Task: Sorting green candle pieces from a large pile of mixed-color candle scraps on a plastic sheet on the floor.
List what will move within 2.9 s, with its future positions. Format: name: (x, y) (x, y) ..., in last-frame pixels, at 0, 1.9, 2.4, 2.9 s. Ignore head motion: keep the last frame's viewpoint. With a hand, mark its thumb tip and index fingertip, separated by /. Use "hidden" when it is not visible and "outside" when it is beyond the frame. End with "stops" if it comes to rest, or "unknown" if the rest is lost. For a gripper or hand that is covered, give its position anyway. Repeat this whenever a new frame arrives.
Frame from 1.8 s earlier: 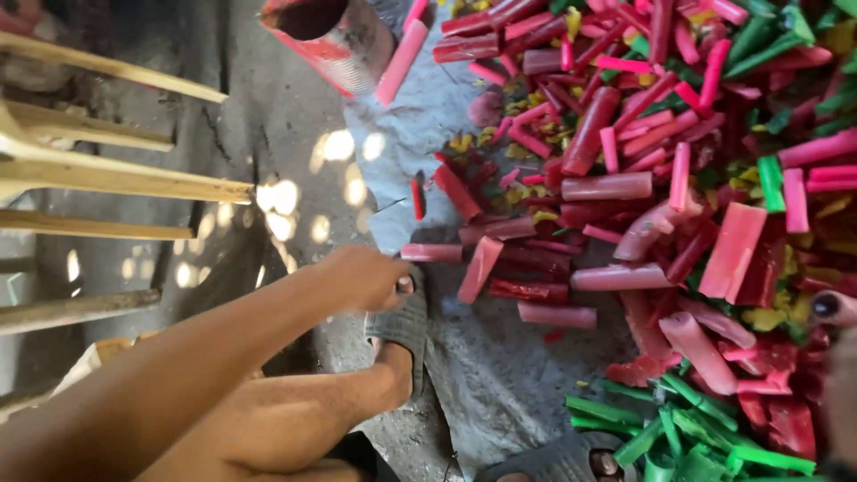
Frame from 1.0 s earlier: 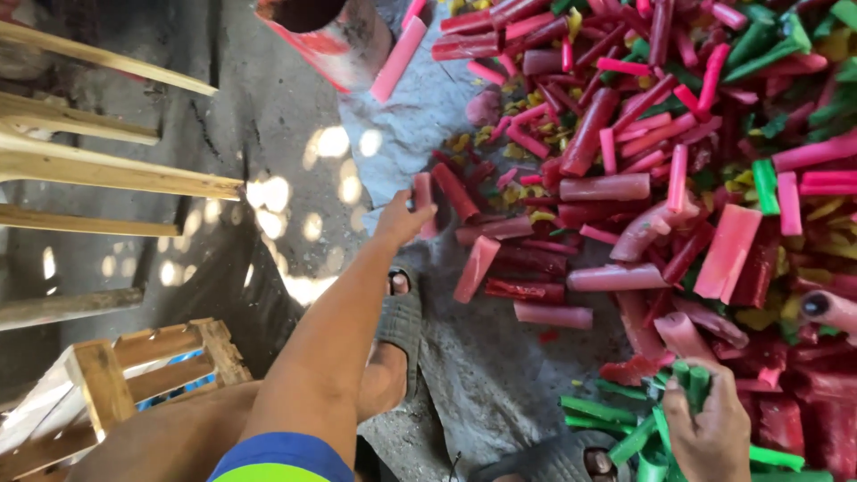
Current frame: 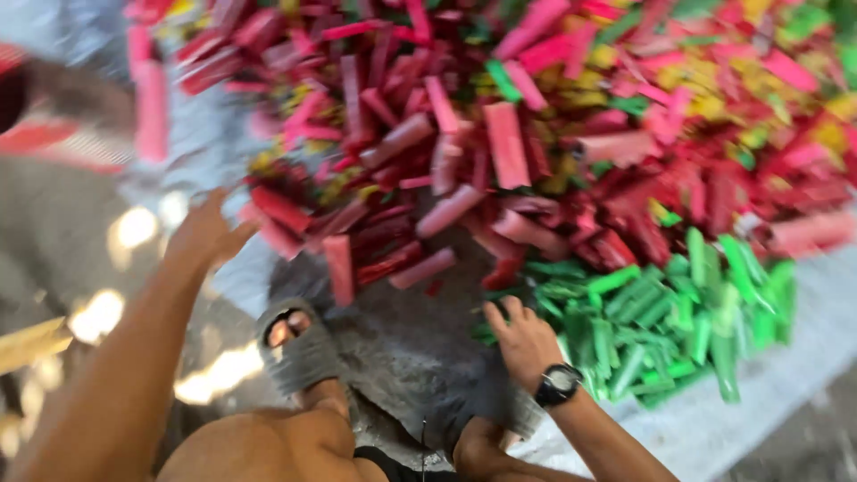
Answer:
left hand: (250, 237)/(233, 199) (306, 151)/(297, 125) outside outside

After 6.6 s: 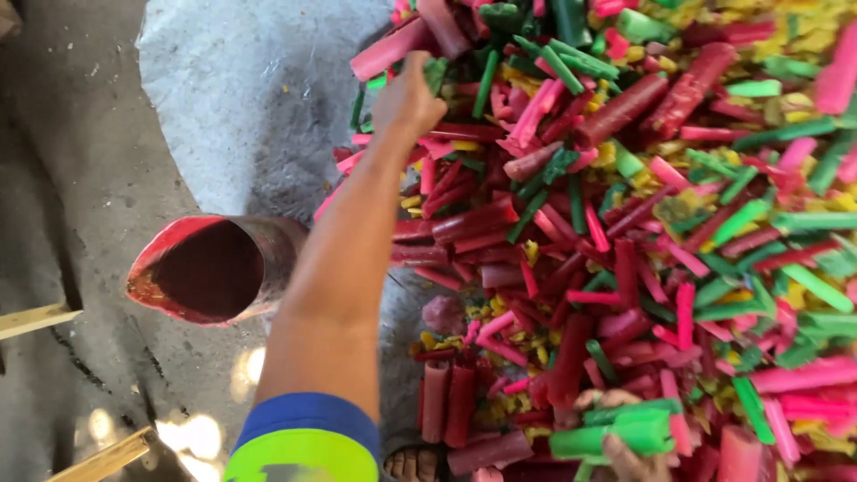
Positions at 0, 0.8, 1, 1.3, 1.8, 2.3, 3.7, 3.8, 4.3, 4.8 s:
handful of green candle scraps: (426, 75) outside outside hidden hidden hidden hidden hidden hidden hidden
left hand: (428, 99)/(422, 64) outside outside outside outside outside outside outside outside outside

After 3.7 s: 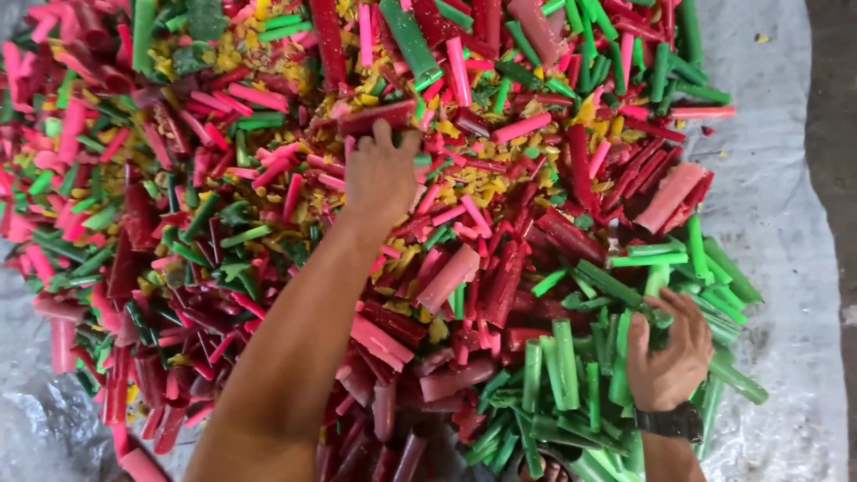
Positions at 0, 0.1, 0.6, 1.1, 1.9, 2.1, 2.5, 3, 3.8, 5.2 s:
thick green candle piece: (408, 40) (408, 40) (408, 40) (397, 39) (580, 291) stops
thick dark red candle piece: (378, 118) (376, 117) (373, 134) stops
left hand: (405, 175)/(410, 127) (390, 175)/(394, 141) (519, 307)/(528, 263) (430, 67)/(397, 47) (488, 276)/(488, 256) (356, 189)/(345, 183) (336, 150)/(324, 148) (372, 196)/(349, 171) (501, 248)/(489, 238) (435, 172)/(428, 147)
right hand: (635, 313)/(647, 302) (640, 316)/(652, 306) (631, 308)/(652, 287) (616, 305)/(649, 279) (599, 313)/(641, 271) (597, 294)/(630, 264) (601, 300)/(629, 271) (600, 301)/(628, 273) (613, 302)/(638, 275) (609, 306)/(634, 275)

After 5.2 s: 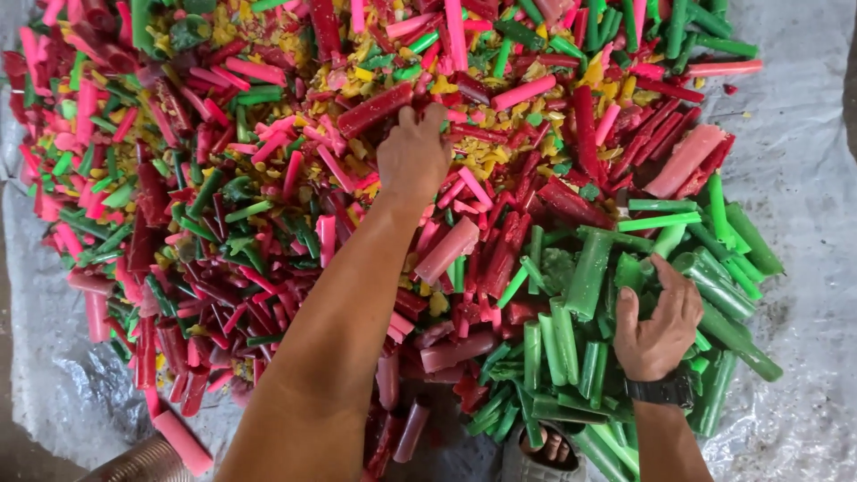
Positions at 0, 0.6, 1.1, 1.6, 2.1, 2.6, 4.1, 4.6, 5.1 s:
thick dark red candle piece: (375, 108) (384, 111) (394, 114) stops
thin pink candle stick: hidden hidden hidden (466, 196) (450, 173) (582, 248) hidden hidden hidden
left hand: (444, 146)/(436, 120) (416, 119)/(415, 121) (408, 186)/(405, 183) (449, 214)/(440, 196) (477, 204)/(469, 193) (599, 266)/(587, 280) (477, 260)/(484, 224) (515, 348)/(524, 308) (476, 278)/(475, 264)
right hand: (626, 293)/(657, 259) (628, 285)/(657, 257) (636, 282)/(666, 253) (639, 285)/(670, 257) (640, 282)/(673, 254) (645, 284)/(674, 253) (691, 292)/(720, 266) (699, 314)/(712, 268) (654, 285)/(679, 256)

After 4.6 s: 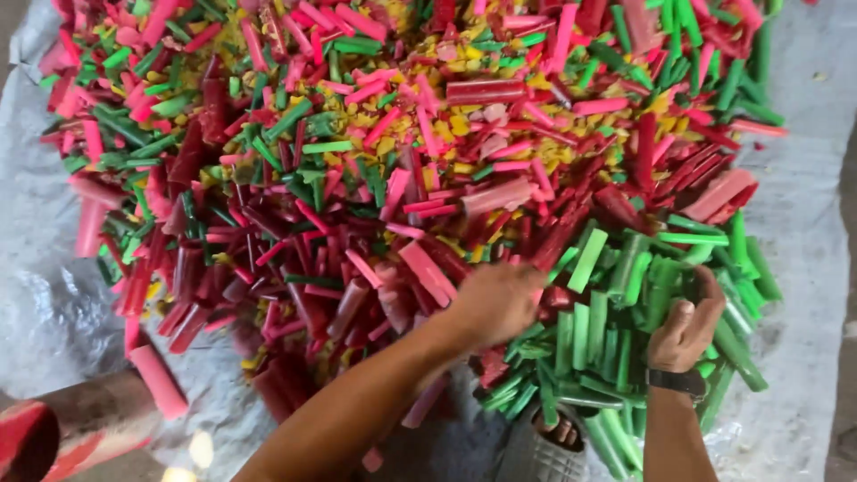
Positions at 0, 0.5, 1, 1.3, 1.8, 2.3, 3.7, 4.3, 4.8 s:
short thick green candle piece: hidden hidden (464, 222) (526, 239) (614, 309) hidden hidden hidden hidden
thick dark green candle piece: hidden hidden hidden hidden hidden hidden (607, 270) (628, 295) (628, 295)
left hand: (532, 317)/(547, 282) (481, 263)/(480, 251) (455, 229)/(448, 204) (507, 219)/(506, 197) (490, 243)/(487, 236) (449, 224)/(447, 222) (397, 261)/(394, 261) (438, 299)/(447, 288) (424, 288)/(431, 283)
right hand: (691, 303)/(699, 271) (649, 282)/(670, 262) (685, 286)/(701, 268) (545, 262)/(570, 219) (602, 333)/(629, 296) (545, 283)/(553, 257) (599, 296)/(609, 264) (544, 299)/(556, 269) (465, 297)/(463, 280)

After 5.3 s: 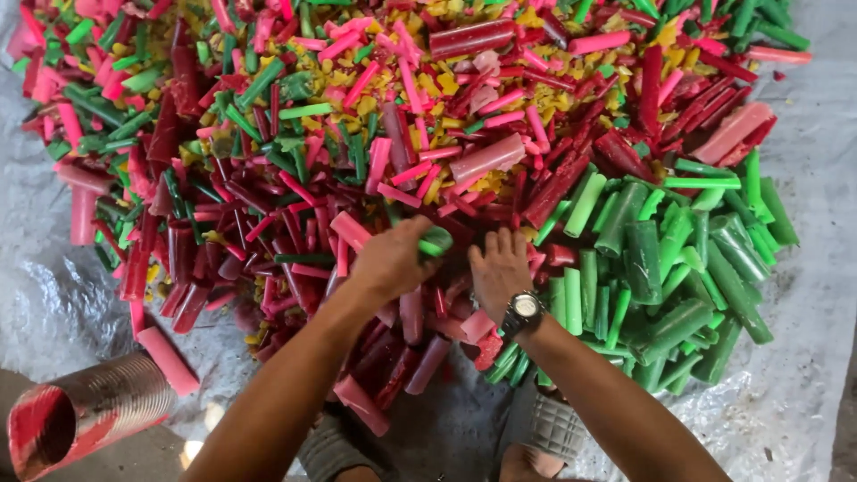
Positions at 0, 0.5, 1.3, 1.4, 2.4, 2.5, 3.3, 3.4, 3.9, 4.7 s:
thick and thin green candle pair: (433, 242) (394, 192) (497, 205) (488, 208) (587, 259) (554, 252) stops
thin dark green candle piece: hidden (479, 233) (537, 242) (532, 237) (612, 218) stops
few small green candle sticks: hidden hidden hidden hidden (402, 231) (402, 231) (402, 231) (410, 230) (472, 227) (500, 262)
left hand: (428, 261)/(427, 238) (390, 186)/(392, 185) (512, 203)/(497, 190) (502, 204)/(489, 197) (577, 245)/(562, 237) (599, 244)/(578, 224) (342, 202)/(336, 193) (386, 222)/(389, 214) (442, 227)/(434, 211) (414, 192)/(411, 186)
right hand: (481, 265)/(479, 255) (487, 266)/(489, 259) (579, 265)/(572, 232) (568, 271)/(565, 236) (620, 338)/(637, 316) (610, 341)/(620, 317) (506, 312)/(512, 303) (479, 292)/(470, 265) (465, 262)/(470, 220) (474, 251)/(466, 235)

